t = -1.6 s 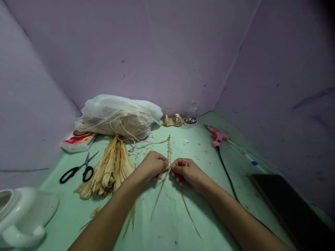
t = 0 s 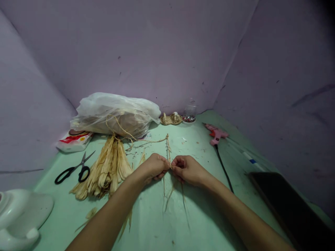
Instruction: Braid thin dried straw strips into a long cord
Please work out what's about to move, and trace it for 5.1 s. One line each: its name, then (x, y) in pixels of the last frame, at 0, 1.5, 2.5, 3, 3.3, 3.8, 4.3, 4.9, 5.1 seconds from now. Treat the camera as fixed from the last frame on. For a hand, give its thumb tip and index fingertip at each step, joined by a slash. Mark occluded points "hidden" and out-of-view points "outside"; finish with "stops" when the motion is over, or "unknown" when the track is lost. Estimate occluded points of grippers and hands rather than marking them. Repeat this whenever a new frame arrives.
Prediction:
right hand: (172, 170)/(172, 169) (174, 191)/(172, 194) (170, 171)/(171, 170) (172, 170)/(171, 171) (170, 169)/(170, 169) (174, 171)/(171, 172) (173, 176)/(172, 180) (184, 206)/(182, 213) (171, 163)/(169, 166)

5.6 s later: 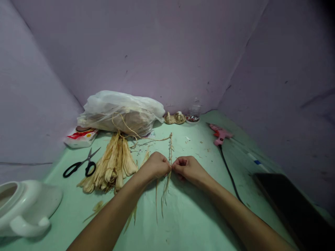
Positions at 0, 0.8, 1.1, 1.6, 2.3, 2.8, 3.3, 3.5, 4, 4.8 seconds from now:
right hand: (175, 169)/(174, 171) (175, 170)/(175, 170) (173, 166)/(175, 170) (175, 168)/(175, 171) (178, 171)/(178, 175) (178, 186)/(179, 189) (173, 167)/(173, 169) (173, 165)/(174, 167) (175, 169)/(176, 170) (173, 169)/(176, 171)

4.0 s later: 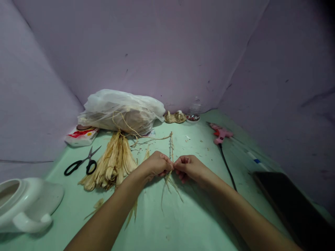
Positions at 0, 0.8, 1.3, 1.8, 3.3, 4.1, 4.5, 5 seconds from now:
thin dried straw strip: (147, 155) (147, 155) (147, 155) (146, 167) (166, 182) (167, 183) stops
left hand: (171, 169)/(172, 170) (143, 149)/(143, 150) (136, 157)/(133, 158) (155, 160)/(153, 162) (169, 173)/(169, 153) (170, 171)/(170, 154) (169, 168)/(169, 156) (168, 169)/(166, 174)

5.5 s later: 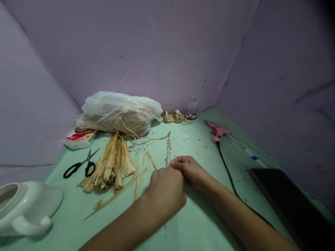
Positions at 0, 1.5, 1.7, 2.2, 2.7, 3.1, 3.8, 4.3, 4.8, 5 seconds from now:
left hand: (178, 180)/(174, 182) (171, 168)/(173, 171) (172, 166)/(174, 165) (171, 167)/(171, 171) (173, 168)/(176, 171) (174, 172)/(176, 172) (175, 169)/(176, 170) (174, 169)/(174, 174) (179, 182)/(180, 185) (177, 175)/(176, 181)
right hand: (172, 167)/(172, 169) (174, 166)/(173, 168) (174, 166)/(174, 167) (175, 166)/(175, 168) (181, 170)/(181, 173) (181, 177)/(180, 180) (177, 166)/(176, 168) (178, 168)/(179, 168) stops

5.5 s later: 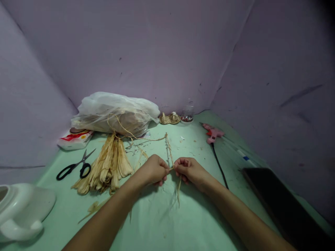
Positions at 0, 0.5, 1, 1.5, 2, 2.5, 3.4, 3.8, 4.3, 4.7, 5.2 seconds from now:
left hand: (170, 172)/(171, 175) (174, 170)/(173, 174) (173, 173)/(174, 175) (172, 172)/(172, 174) (173, 172)/(171, 174) (174, 171)/(173, 172) (169, 174)/(170, 176) (171, 178)/(170, 183) (168, 168)/(169, 168) (174, 173)/(173, 174) (171, 174)/(170, 174)
right hand: (174, 169)/(175, 169) (175, 169)/(174, 169) (177, 173)/(177, 174) (180, 176)/(177, 177) (183, 177)/(176, 180) (191, 189)/(182, 193) (173, 170)/(174, 172) (174, 172)/(174, 171) (173, 170)/(175, 171) (174, 171)/(175, 172) (179, 172)/(174, 175)

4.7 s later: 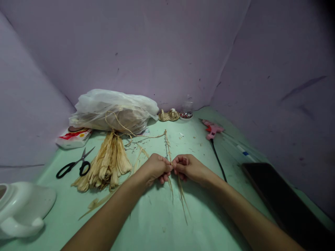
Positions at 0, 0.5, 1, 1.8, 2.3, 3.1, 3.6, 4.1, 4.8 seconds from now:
left hand: (173, 169)/(172, 171) (170, 170)/(168, 170) (172, 170)/(167, 170) (170, 172)/(171, 172) (167, 169)/(166, 174) (171, 169)/(174, 171) stops
right hand: (173, 168)/(174, 168) (178, 169)/(173, 171) (178, 175)/(176, 179) (172, 168)/(170, 171) (172, 169)/(173, 169) (173, 170)/(174, 169) (175, 171)/(175, 172) (179, 172)/(177, 174) (182, 164)/(182, 168)

